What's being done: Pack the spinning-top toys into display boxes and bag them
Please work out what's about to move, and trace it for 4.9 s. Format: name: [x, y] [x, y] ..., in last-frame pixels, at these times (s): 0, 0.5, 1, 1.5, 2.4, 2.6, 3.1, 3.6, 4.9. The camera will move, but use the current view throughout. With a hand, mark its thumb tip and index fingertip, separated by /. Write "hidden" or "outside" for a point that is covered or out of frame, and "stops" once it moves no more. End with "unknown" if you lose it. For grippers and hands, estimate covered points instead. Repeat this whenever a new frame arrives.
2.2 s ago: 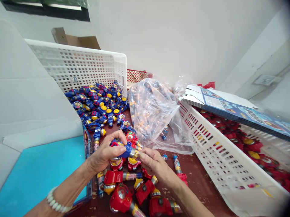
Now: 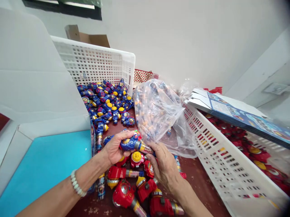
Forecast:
blue spinning-top launcher head: [131, 133] [131, 143] [123, 139] [108, 125] hidden hidden [112, 127] stops
candy tube with blue cap: [147, 149] [149, 153] [141, 145] [119, 129] [123, 128] stops
blue spinning-top launcher head: [129, 122] [129, 122] [129, 122] [129, 122] [130, 121] [130, 116] [131, 140] [132, 145] [130, 148]
candy tube with blue cap: [169, 133] [169, 133] [169, 133] [170, 132] [173, 135] [161, 141] [145, 151] [150, 155] [145, 157]
right hand: [150, 155]/[148, 145] [147, 153]/[144, 152] [144, 147]/[142, 147] [170, 131]/[170, 128] [173, 135]/[170, 133] [159, 142]/[157, 138] [145, 155]/[142, 146] [148, 157]/[145, 150] [147, 156]/[144, 159]

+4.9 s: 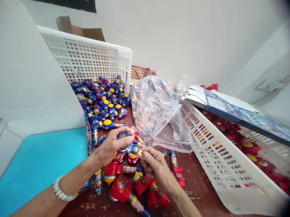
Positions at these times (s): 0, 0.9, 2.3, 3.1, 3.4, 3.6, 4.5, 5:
blue spinning-top launcher head: [126, 143] [124, 141] [103, 130] stops
candy tube with blue cap: [141, 153] [142, 151] [116, 130] stops
blue spinning-top launcher head: hidden hidden hidden [114, 107] [127, 123] [129, 134] [129, 139] [126, 128]
candy tube with blue cap: hidden hidden hidden [160, 131] [157, 140] [145, 151] [141, 152] [139, 141]
left hand: [135, 136]/[133, 136] [132, 134]/[130, 133] [107, 118]/[112, 117] [122, 112]/[118, 104] [134, 126]/[130, 117] [137, 134]/[131, 125] [140, 141]/[132, 131] [135, 130]/[128, 122]
right hand: [143, 151]/[141, 155] [145, 147]/[140, 153] [142, 133]/[142, 127] [158, 131]/[156, 128] [157, 145]/[155, 136] [146, 156]/[144, 145] [144, 153]/[142, 157] [140, 142]/[137, 141]

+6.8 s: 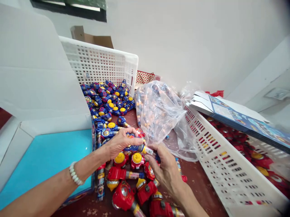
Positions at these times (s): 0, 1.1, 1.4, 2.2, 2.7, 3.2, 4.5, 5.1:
blue spinning-top launcher head: [133, 145] [131, 146] [131, 144] [125, 142] [126, 136] stops
candy tube with blue cap: [150, 152] [146, 156] [148, 152] [142, 145] [140, 136] [142, 143] stops
blue spinning-top launcher head: hidden hidden hidden hidden [111, 107] [112, 106] [136, 141] [130, 140]
candy tube with blue cap: hidden hidden hidden hidden hidden hidden [151, 158] [145, 158]
left hand: [144, 142]/[138, 138] [144, 148]/[138, 145] [143, 143]/[136, 140] [136, 136]/[129, 136] [119, 114]/[115, 110] [126, 114]/[121, 109] [146, 137]/[141, 132] [139, 136]/[135, 132]
right hand: [148, 157]/[146, 149] [149, 155]/[146, 163] [148, 157]/[146, 155] [148, 145]/[145, 148] [144, 137]/[142, 133] [167, 134]/[167, 133] [154, 167]/[150, 154] [145, 159]/[141, 157]

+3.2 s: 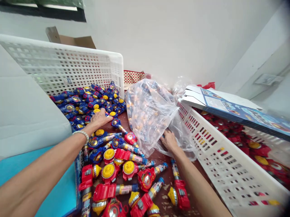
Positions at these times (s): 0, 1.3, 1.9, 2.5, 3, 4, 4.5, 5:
blue spinning-top launcher head: [98, 113] [119, 155] [113, 154] [110, 153] [110, 151] [119, 142] [131, 132] [131, 132]
candy tube with blue cap: hidden [139, 174] [133, 173] [130, 168] [129, 163] [134, 148] [139, 145] [139, 145]
left hand: [115, 119]/[109, 114] [129, 147]/[125, 142] [123, 146]/[120, 141] [119, 145]/[116, 141] [120, 143]/[116, 139] [115, 130]/[110, 122] unknown
right hand: [161, 135]/[161, 134] [143, 183]/[137, 167] [132, 174]/[129, 170] [131, 170]/[128, 164] [136, 163]/[131, 172] [138, 149]/[137, 148] [164, 137]/[161, 136] [138, 125]/[140, 121]

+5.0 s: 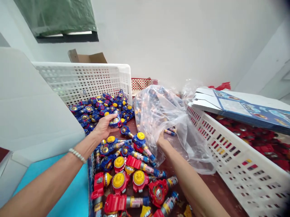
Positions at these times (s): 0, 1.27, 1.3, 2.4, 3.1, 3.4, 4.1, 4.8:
blue spinning-top launcher head: [116, 122] [131, 187] [131, 187] [131, 192] [127, 181] [128, 170] [138, 148] [138, 148]
candy tube with blue cap: hidden [160, 175] [164, 175] [154, 199] [148, 186] [150, 172] [148, 162] [148, 162]
blue spinning-top launcher head: hidden hidden hidden hidden hidden hidden [105, 120] [121, 119]
left hand: [118, 115]/[117, 117] [140, 186]/[140, 174] [140, 187]/[140, 175] [137, 209]/[143, 193] [134, 195]/[141, 181] [135, 180]/[141, 169] [114, 127]/[113, 120] [122, 115]/[123, 117]
right hand: [147, 132]/[148, 128] [157, 186]/[156, 175] [157, 183]/[158, 172] [151, 200]/[153, 200] [149, 184]/[150, 191] [149, 173]/[147, 171] [162, 154]/[158, 151] [174, 146]/[173, 146]

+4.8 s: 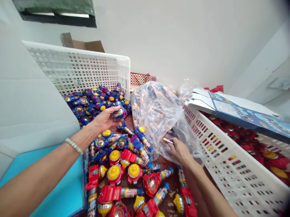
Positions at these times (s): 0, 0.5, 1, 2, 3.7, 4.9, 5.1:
blue spinning-top launcher head: [119, 113] [127, 166] [123, 173] [121, 163] [121, 143] stops
candy tube with blue cap: [169, 141] [154, 166] [151, 178] [144, 167] [136, 152] stops
blue spinning-top launcher head: hidden hidden hidden hidden [110, 114] [124, 175] [123, 175]
candy tube with blue cap: hidden hidden hidden hidden hidden [147, 167] [147, 175]
left hand: [120, 109]/[121, 111] [135, 168]/[135, 159] [130, 181]/[134, 169] [129, 170]/[130, 160] [114, 108]/[117, 112] [133, 193]/[136, 183] [131, 193]/[133, 185]
right hand: [169, 142]/[168, 141] [155, 170]/[150, 162] [153, 186]/[147, 174] [152, 164]/[150, 174] unknown

